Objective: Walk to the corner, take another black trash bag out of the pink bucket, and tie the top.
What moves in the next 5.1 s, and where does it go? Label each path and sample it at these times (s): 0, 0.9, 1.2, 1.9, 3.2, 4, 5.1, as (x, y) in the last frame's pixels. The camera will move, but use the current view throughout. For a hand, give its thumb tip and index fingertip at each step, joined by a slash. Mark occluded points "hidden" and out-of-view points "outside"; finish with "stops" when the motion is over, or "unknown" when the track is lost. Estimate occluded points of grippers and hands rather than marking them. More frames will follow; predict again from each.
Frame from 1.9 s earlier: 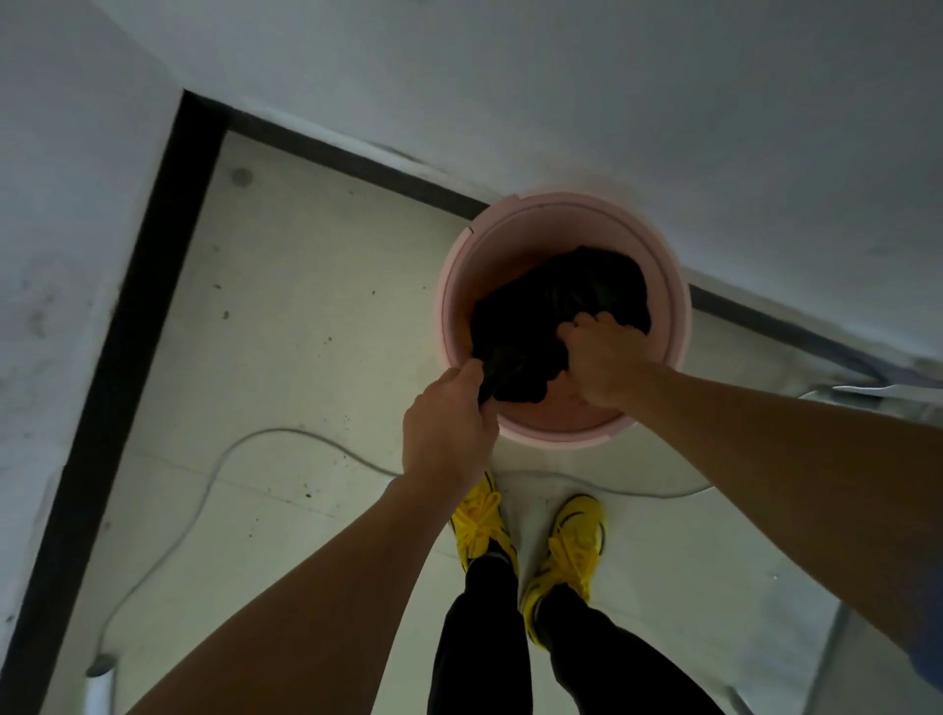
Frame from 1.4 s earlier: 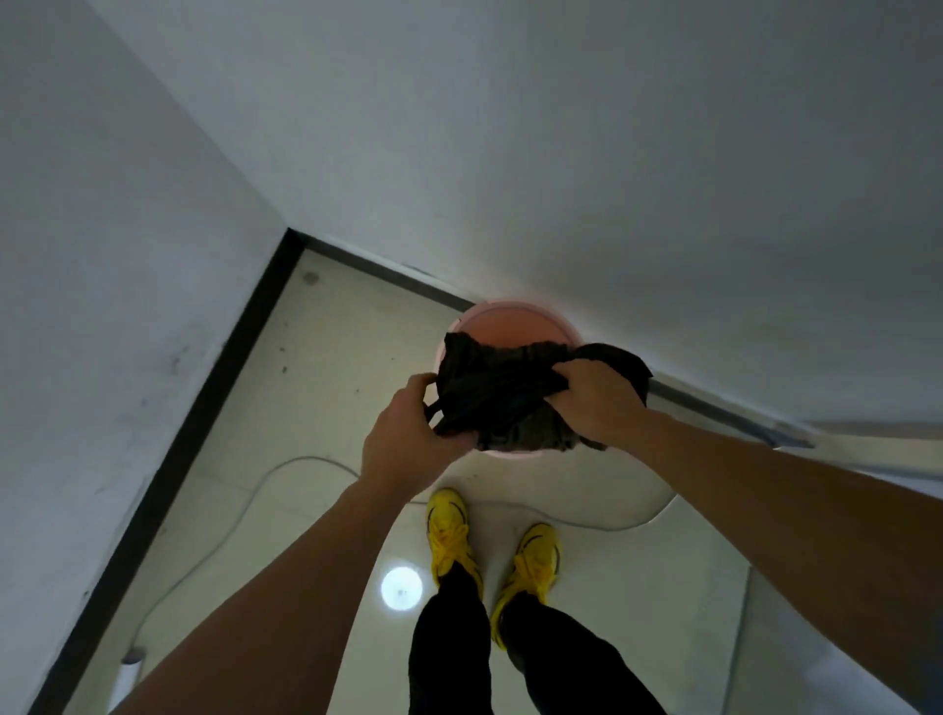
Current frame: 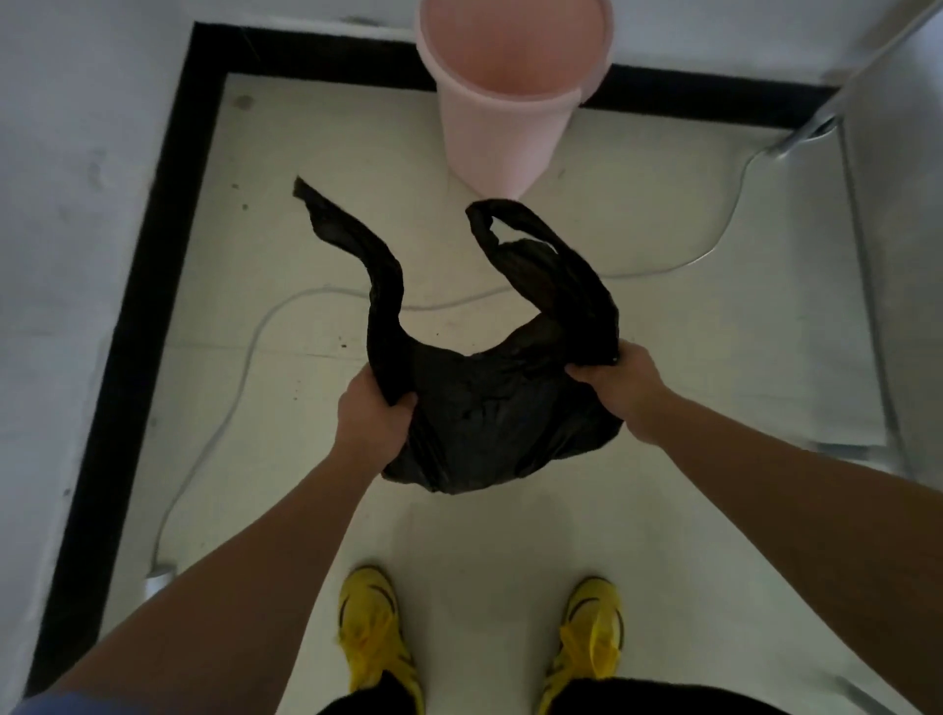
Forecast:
black plastic trash bag: (486, 413) (472, 362) (464, 382) (473, 381) (495, 418) (486, 421) (492, 407)
left hand: (411, 395)/(397, 374) (426, 325)/(437, 320) (439, 345)/(448, 341) (425, 320)/(433, 314) (494, 358)/(499, 370) (478, 368)/(487, 377) (455, 323)/(458, 322)
right hand: (566, 368)/(584, 349) (516, 319)/(517, 309) (515, 356)/(504, 344) (518, 327)/(518, 322) (522, 360)/(525, 365) (538, 326)/(513, 333) (534, 325)/(523, 331)

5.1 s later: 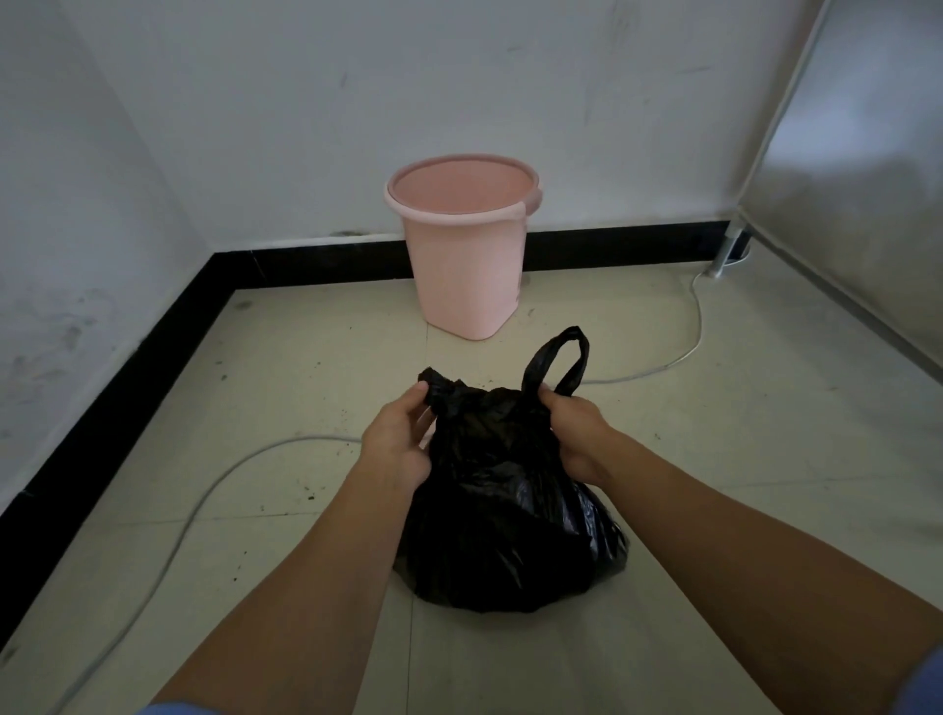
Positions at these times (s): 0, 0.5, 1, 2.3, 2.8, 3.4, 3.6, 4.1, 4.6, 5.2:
black plastic trash bag: (504, 509) (499, 509) (509, 515) (502, 512) (495, 527) (487, 523) (485, 529) (484, 519) (493, 530) (515, 547)
left hand: (437, 387)/(440, 388) (381, 433)/(373, 421) (495, 495)/(465, 494) (457, 345)/(458, 346) (387, 385)/(396, 367) (484, 472)/(481, 462) (471, 462)/(470, 464) (488, 455)/(490, 454) (452, 449)/(458, 451) (548, 474)/(539, 463)
right hand: (531, 385)/(522, 408) (642, 393)/(607, 395) (572, 361)/(557, 404) (460, 440)/(501, 434) (477, 416)/(487, 453) (507, 387)/(498, 425) (498, 420)/(494, 438) (525, 412)/(533, 411) (516, 407)/(520, 424) (569, 401)/(568, 414)

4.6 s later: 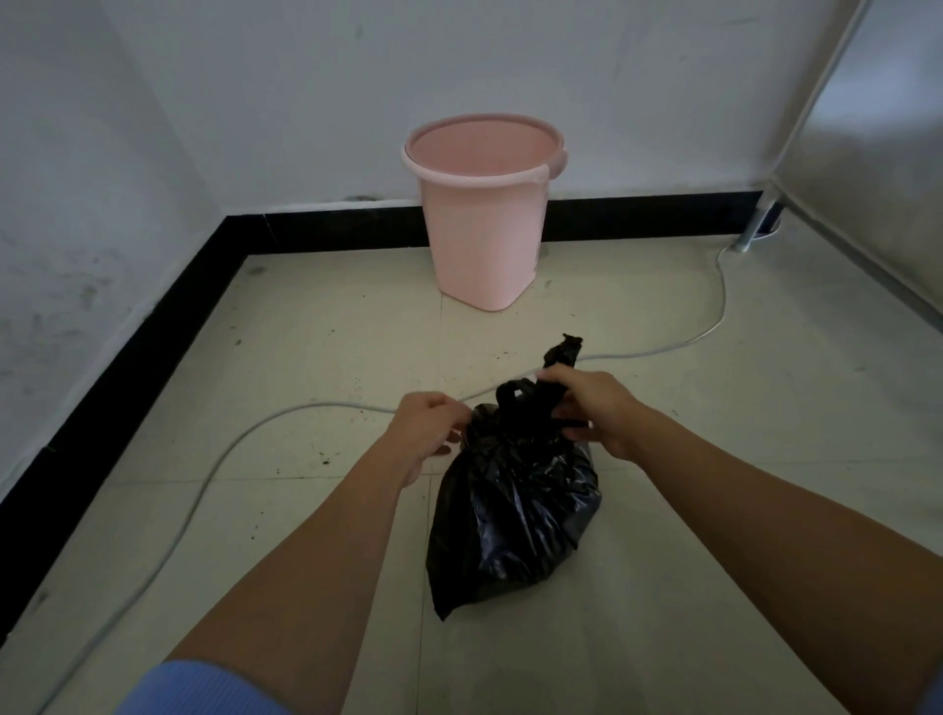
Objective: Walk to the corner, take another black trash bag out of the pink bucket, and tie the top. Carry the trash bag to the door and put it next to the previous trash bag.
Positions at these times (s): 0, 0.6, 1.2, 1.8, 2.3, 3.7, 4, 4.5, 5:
black plastic trash bag: (510, 498) (534, 515) (523, 493) (519, 493) (509, 489) hidden hidden hidden hidden
left hand: (470, 418)/(475, 419) (567, 445)/(557, 434) (514, 409)/(519, 393) (486, 424)/(485, 418) (425, 414)/(428, 418) unknown
right hand: (537, 377)/(539, 394) (591, 372)/(589, 386) (602, 373)/(606, 375) (627, 362)/(637, 365) (534, 399)/(557, 443) unknown

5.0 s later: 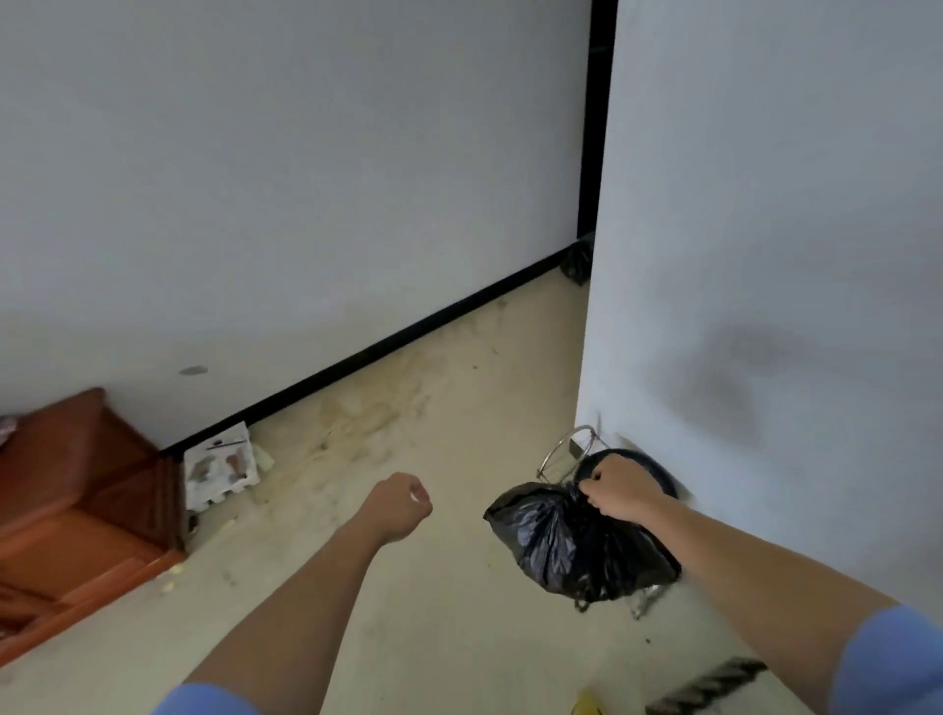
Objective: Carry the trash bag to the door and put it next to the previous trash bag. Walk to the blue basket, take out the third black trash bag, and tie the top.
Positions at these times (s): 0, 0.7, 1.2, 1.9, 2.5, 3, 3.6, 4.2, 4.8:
black plastic trash bag: (578, 543) (469, 311) (504, 254) (546, 193) (560, 202) (553, 257) (554, 265) (554, 265) hidden
left hand: (425, 503)/(423, 507) (356, 282)/(358, 286) (424, 208)/(426, 213) (503, 171)/(502, 175) (536, 186)/(536, 189) (536, 248)/(537, 249) (541, 228)/(542, 227) (524, 178)/(527, 176) (418, 197)/(417, 203)
right hand: (586, 489)/(603, 507) (480, 270)/(479, 272) (509, 218)/(506, 219) (557, 173)/(556, 170) (569, 195)/(573, 188) (562, 250)/(559, 253) (568, 233)/(569, 237) (554, 173)/(557, 180) (428, 172)/(430, 177)

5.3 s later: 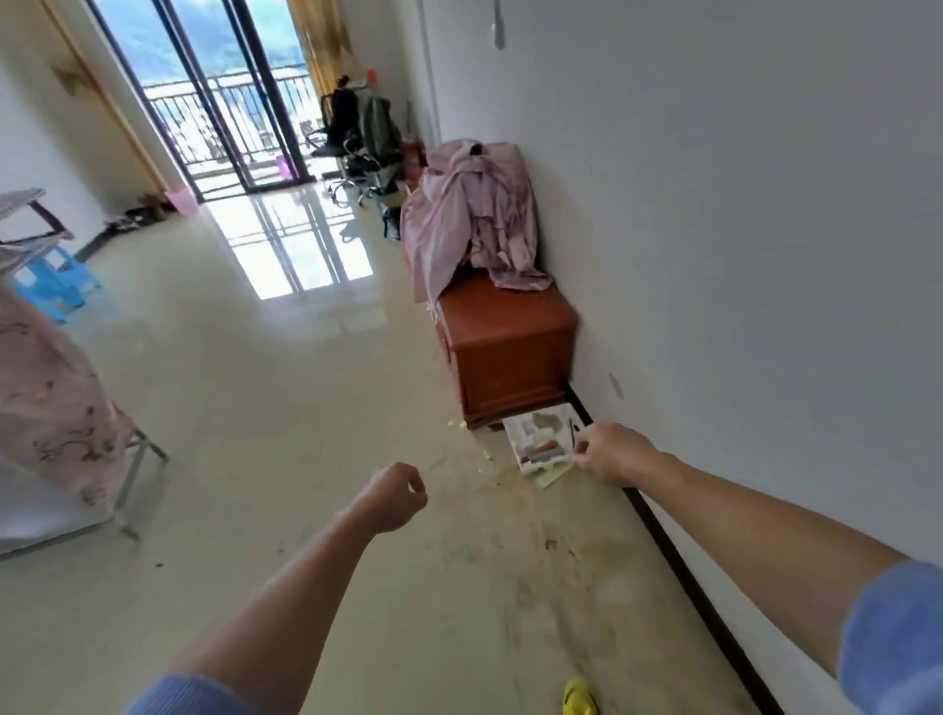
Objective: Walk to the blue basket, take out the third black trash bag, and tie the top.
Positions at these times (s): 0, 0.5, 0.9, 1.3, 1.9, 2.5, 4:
left hand: (420, 500)/(417, 503) (274, 382)/(274, 388) (202, 305)/(203, 311) (214, 244)/(215, 248) (204, 204)/(204, 207) (228, 169)/(228, 170) (263, 128)/(263, 128)
right hand: (570, 456)/(577, 461) (364, 326)/(371, 330) (288, 269)/(295, 273) (286, 229)/(292, 232) (259, 191)/(264, 194) (274, 167)/(278, 170) (294, 129)/(297, 132)

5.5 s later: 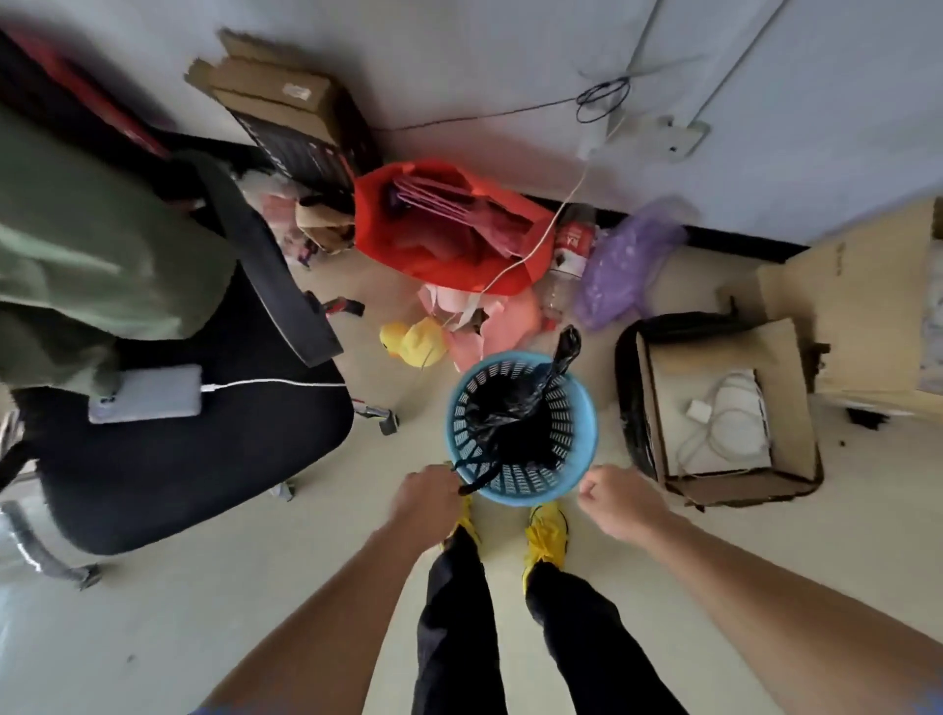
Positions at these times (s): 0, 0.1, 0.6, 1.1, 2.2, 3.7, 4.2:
black plastic trash bag: (513, 417) (513, 417) (522, 414) (513, 415) (471, 698) (487, 585) (486, 585)
left hand: (448, 496)/(458, 492) (458, 456)/(468, 445) (499, 418)/(505, 393) (487, 410)/(489, 418) (424, 702)/(417, 706) (462, 578)/(455, 552) (468, 575)/(458, 549)
right hand: (582, 494)/(584, 504) (570, 475)/(570, 481) (536, 465)/(545, 422) (561, 431)/(559, 436) (555, 686)/outside (547, 562)/(550, 574) (513, 580)/(533, 560)

